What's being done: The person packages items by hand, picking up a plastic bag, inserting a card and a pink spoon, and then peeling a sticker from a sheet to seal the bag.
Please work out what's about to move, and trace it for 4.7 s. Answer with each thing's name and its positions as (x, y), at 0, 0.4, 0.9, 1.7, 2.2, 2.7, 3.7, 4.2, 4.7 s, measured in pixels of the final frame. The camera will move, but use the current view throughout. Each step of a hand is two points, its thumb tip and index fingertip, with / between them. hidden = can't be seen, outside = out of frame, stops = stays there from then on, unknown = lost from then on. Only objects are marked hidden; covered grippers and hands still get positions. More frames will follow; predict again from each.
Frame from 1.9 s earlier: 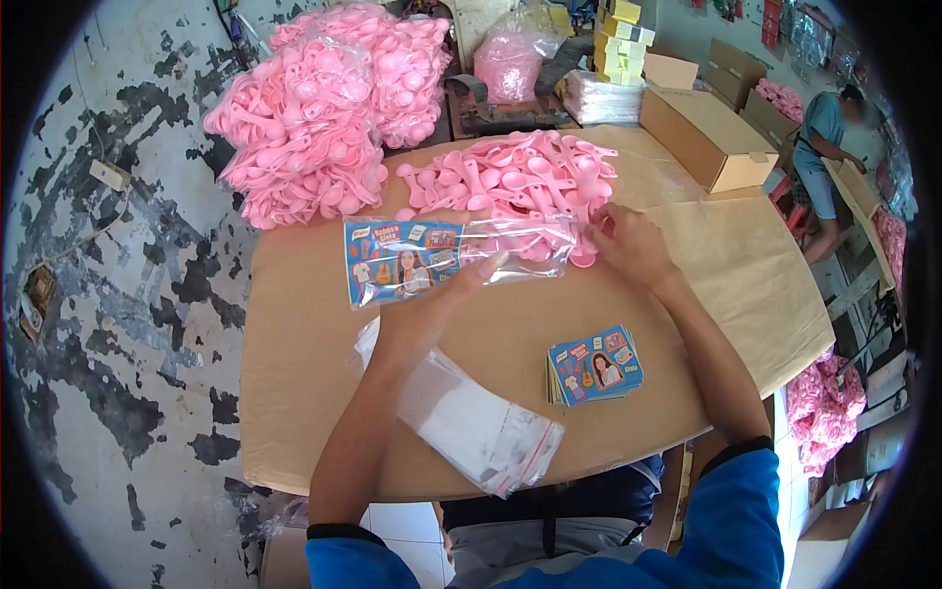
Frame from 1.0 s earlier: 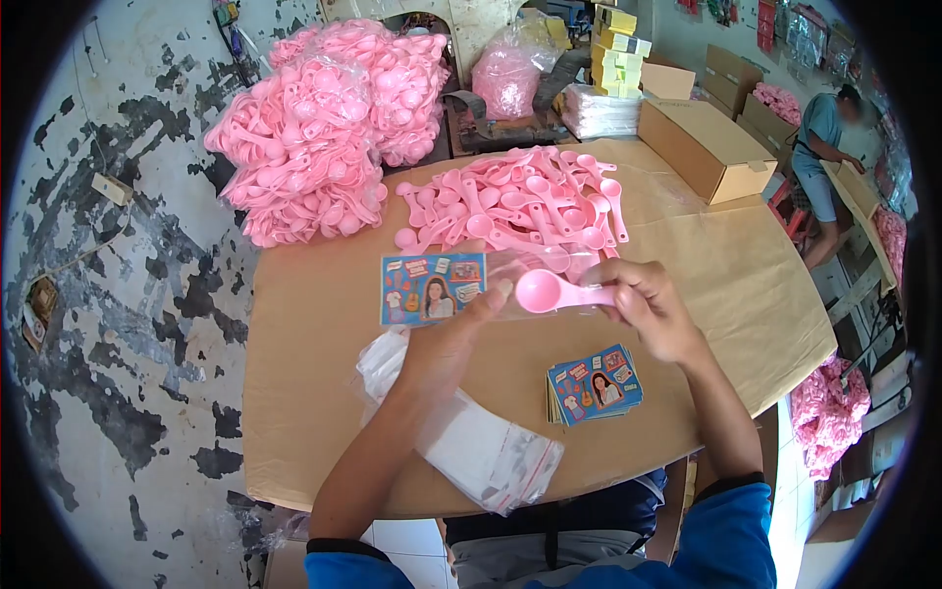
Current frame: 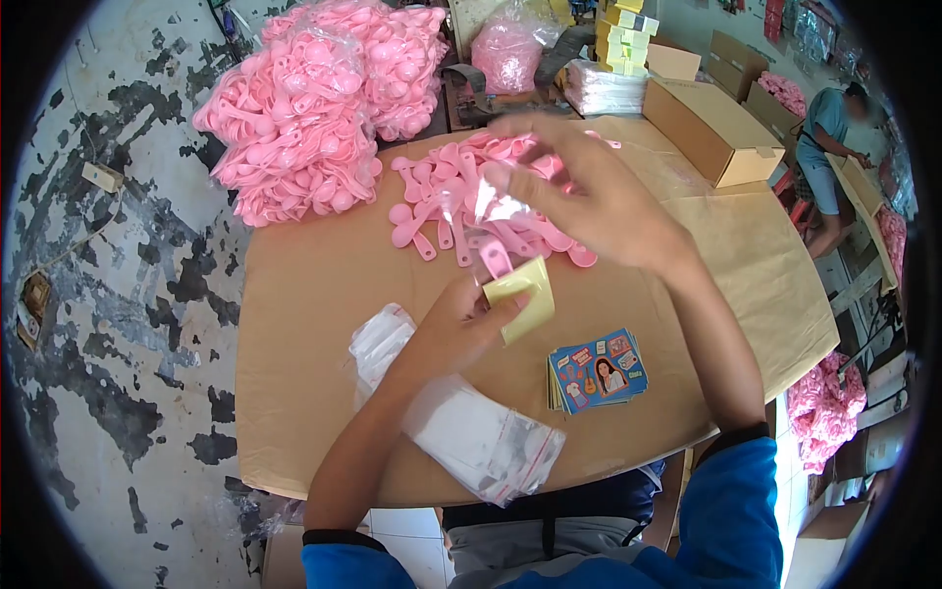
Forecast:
clear plastic bag: (503, 258) (507, 283) (500, 306) (502, 283) (523, 285) (527, 299) (521, 319) (523, 327) (528, 313)
blue picture card with yellow back: (521, 299) (509, 325) (495, 348) (514, 319) (520, 309) (526, 319) (517, 337) (522, 345) (527, 334)
pink plastic spoon: (497, 265) (501, 288) (491, 307) (498, 275) (516, 272) (521, 277) (510, 295) (513, 297) (517, 276)
left hand: (524, 299)/(524, 283) (475, 253)/(488, 225) (483, 266)/(486, 234) (478, 257)/(492, 254) (496, 247)/(514, 241) (503, 265)/(512, 250) (486, 289)/(514, 286) (490, 305)/(487, 307) (507, 305)/(489, 266)
right hand: (505, 164)/(508, 161) (511, 219)/(501, 199) (507, 243)/(506, 223) (727, 160)/(716, 148) (537, 275)/(524, 256) (546, 272)/(531, 253) (570, 291)/(549, 291) (577, 293)/(555, 300) (542, 295)/(530, 245)

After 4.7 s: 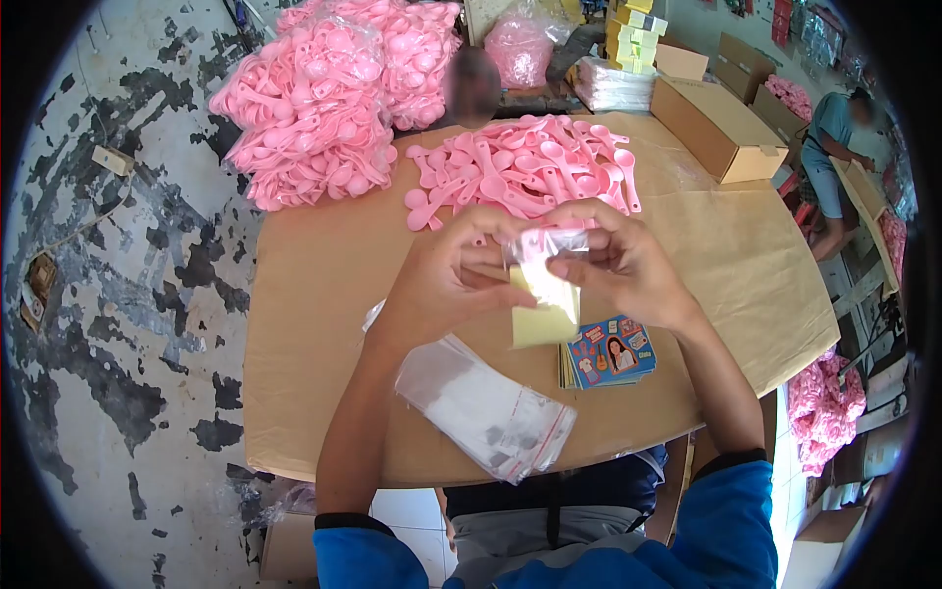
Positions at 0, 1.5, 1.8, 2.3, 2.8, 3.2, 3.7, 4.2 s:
clear plastic bag: hidden (480, 344) (533, 293) (526, 244) (539, 268) (521, 235) (474, 245) (471, 237)
blue picture card with yellow back: (611, 350) (611, 350) (611, 350) (611, 350) (611, 350) (611, 350) (610, 345) (594, 316)
left hand: (527, 277)/(510, 241) (457, 263)/(466, 295) (536, 377)/(555, 326) (495, 227)/(491, 209) (552, 257)/(525, 233) (486, 225)/(479, 210) (515, 233)/(521, 224) (515, 231)/(517, 226)
right hand: (559, 269)/(548, 222) (522, 342)/(517, 338) (577, 263)/(558, 264) (590, 234)/(594, 266) (587, 234)/(598, 280) (584, 237)/(596, 281) (611, 344)/(612, 320) (594, 316)/(599, 297)

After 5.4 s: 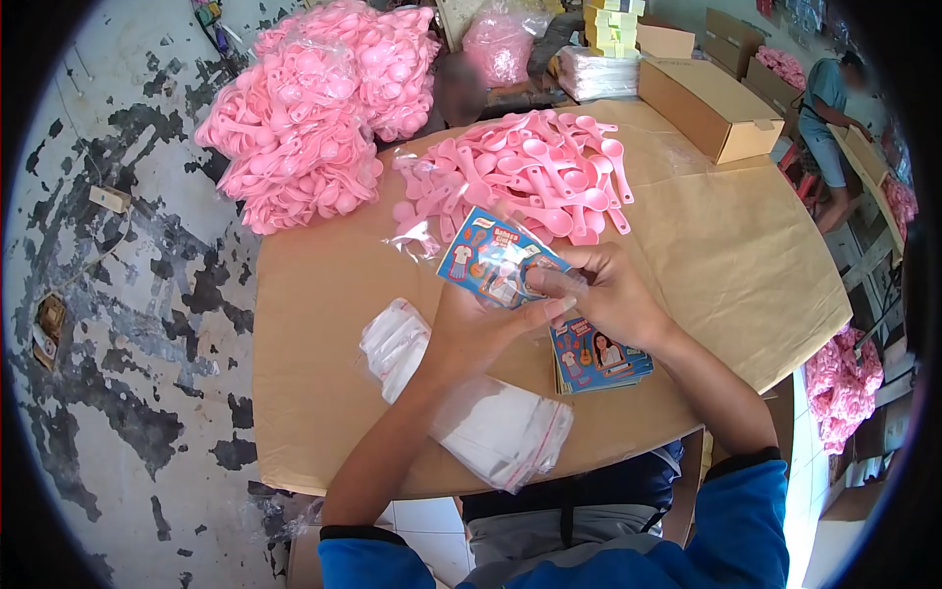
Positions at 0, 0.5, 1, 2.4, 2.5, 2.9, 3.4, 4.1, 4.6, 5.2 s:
clear plastic bag: (486, 258) (525, 294) (468, 258) (475, 262) (470, 262) (464, 257) (512, 225) (503, 254) (499, 275) (489, 288)
blue picture card with yellow back: (500, 261) (485, 285) (398, 259) (420, 255) (414, 255) (410, 254) (469, 232) (507, 279) (496, 310) (490, 335)
pink plastic spoon: hidden hidden hidden (648, 227) (633, 249) (569, 258) (559, 221) (496, 254) (489, 271) (484, 296)
left hand: (549, 290)/(518, 225) (522, 282)/(513, 229) (479, 256)/(436, 206) (480, 248)/(460, 216) (465, 243)/(451, 208) (452, 236)/(448, 211) (454, 233)/(474, 208) (526, 282)/(502, 230) (484, 242)/(499, 229) (471, 252)/(483, 224)
right hand: (534, 279)/(520, 273) (532, 291)/(527, 285) (564, 233)/(551, 260) (626, 178)/(611, 172) (606, 220)/(592, 206) (580, 257)/(585, 254) (601, 210)/(602, 180) (493, 202)/(498, 175) (500, 222)/(489, 194) (491, 231)/(486, 211)

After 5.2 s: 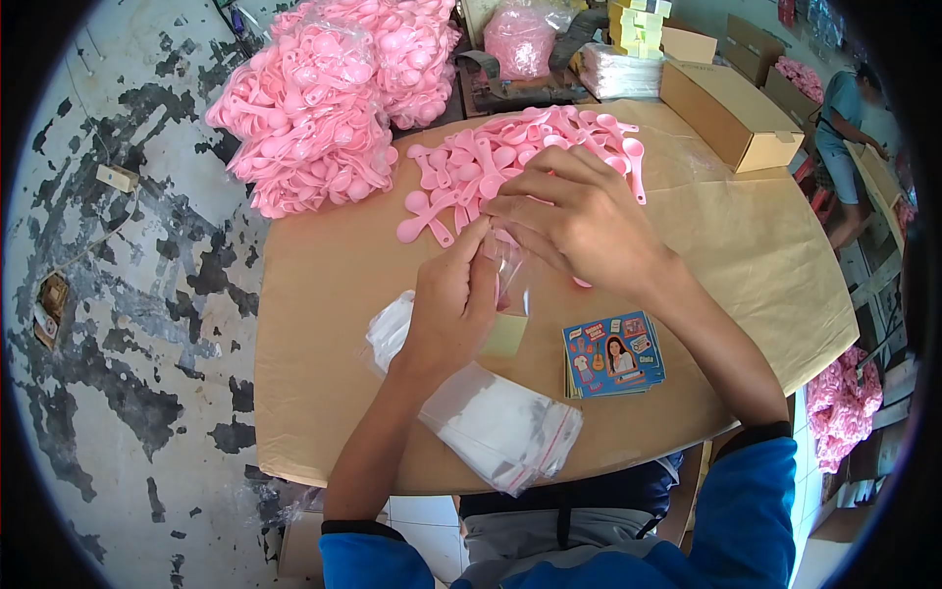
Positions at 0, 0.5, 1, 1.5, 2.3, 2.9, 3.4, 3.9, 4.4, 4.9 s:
clear plastic bag: (506, 287) (501, 255) (504, 264) (534, 285) (521, 296) (518, 302) (521, 278) (796, 419) hidden hidden
blue picture card with yellow back: (503, 334) (513, 295) (510, 290) (538, 309) (521, 309) (515, 319) (517, 295) (792, 428) hidden hidden
pink plastic spoon: (500, 294) (492, 261) (497, 252) (525, 261) (502, 264) (502, 275) (498, 247) hidden hidden hidden
left hand: (489, 248)/(503, 219) (472, 221)/(480, 199) (485, 228)/(504, 227) (508, 240)/(522, 227) (482, 259)/(503, 250) (494, 285)/(477, 288) (509, 291)/(483, 252) (446, 239)/(436, 199) (452, 241)/(454, 229) (480, 378)/(467, 373)
right hand: (512, 228)/(508, 207) (661, 99)/(641, 102) (721, 118)/(714, 107) (549, 254)/(535, 237) (574, 265)/(541, 255) (577, 270)/(555, 278) (545, 271)/(537, 231) (816, 415)/(824, 392) (650, 377)/(651, 353) (509, 392)/(516, 386)

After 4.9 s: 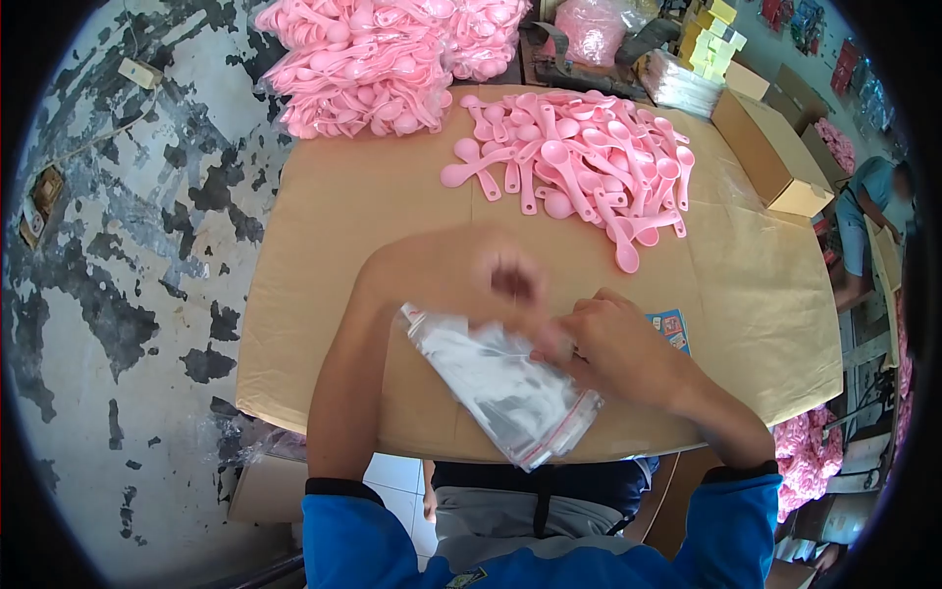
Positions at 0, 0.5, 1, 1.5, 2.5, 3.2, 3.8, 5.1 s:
clear plastic bag: (500, 361) (597, 264) (556, 210) (513, 191) (604, 226) (547, 202) (525, 186) (585, 243)
blue picture card with yellow back: (659, 333) (659, 333) (654, 339) (654, 236) (601, 213) (525, 191) (499, 177) (586, 277)
pink plastic spoon: (684, 172) (684, 172) (684, 172) (684, 172) (684, 172) (687, 169) (673, 180) (555, 245)
left hand: (548, 333)/(525, 326) (622, 346)/(593, 348) (595, 214)/(584, 194) (585, 193)/(577, 188) (590, 201)/(596, 173) (596, 205)/(561, 156) (548, 172)/(522, 135) (608, 240)/(616, 221)
right hand: (550, 357)/(555, 352) (650, 241)/(640, 260) (660, 326)/(665, 303) (664, 234)/(664, 230) (623, 246)/(608, 245) (688, 178)/(670, 182) (709, 196)/(697, 191) (615, 178)/(607, 165)

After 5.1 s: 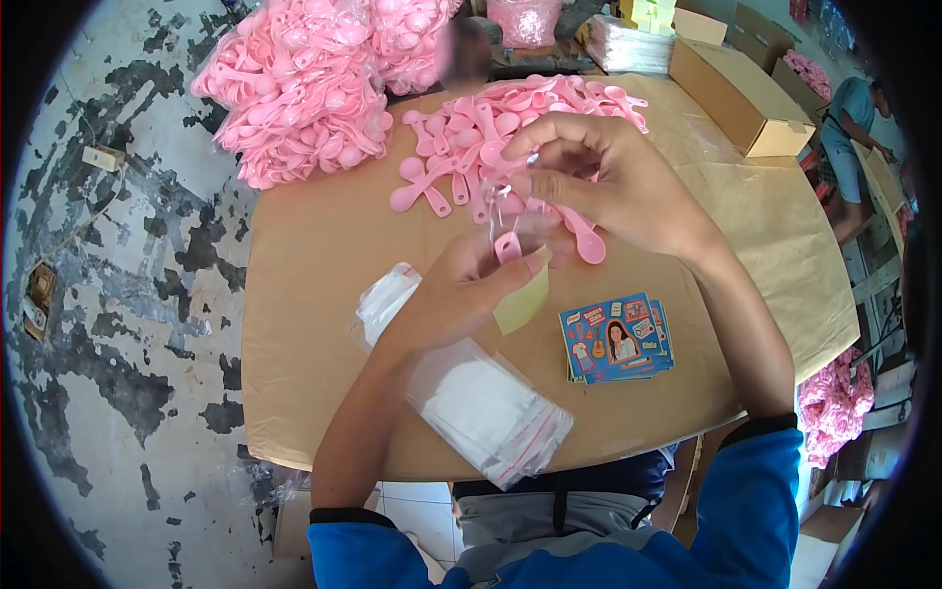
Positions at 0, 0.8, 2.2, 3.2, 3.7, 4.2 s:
clear plastic bag: (514, 258) (512, 276) (523, 265) (525, 251) (537, 264) (536, 282)
blue picture card with yellow back: (521, 294) (508, 314) (522, 299) (525, 280) (540, 283) (534, 296)
pink plastic spoon: (509, 252) (510, 268) (539, 257) (543, 225) (546, 231) (549, 247)
left hand: (540, 249)/(554, 221) (489, 232)/(502, 215) (494, 203)/(521, 188) (501, 206)/(520, 196) (511, 225)/(527, 213) (494, 248)/(513, 250)
right hand: (526, 182)/(520, 167) (532, 209)/(521, 187) (594, 132)/(584, 134) (547, 237)/(539, 221) (563, 226)/(544, 209) (589, 253)/(574, 253)

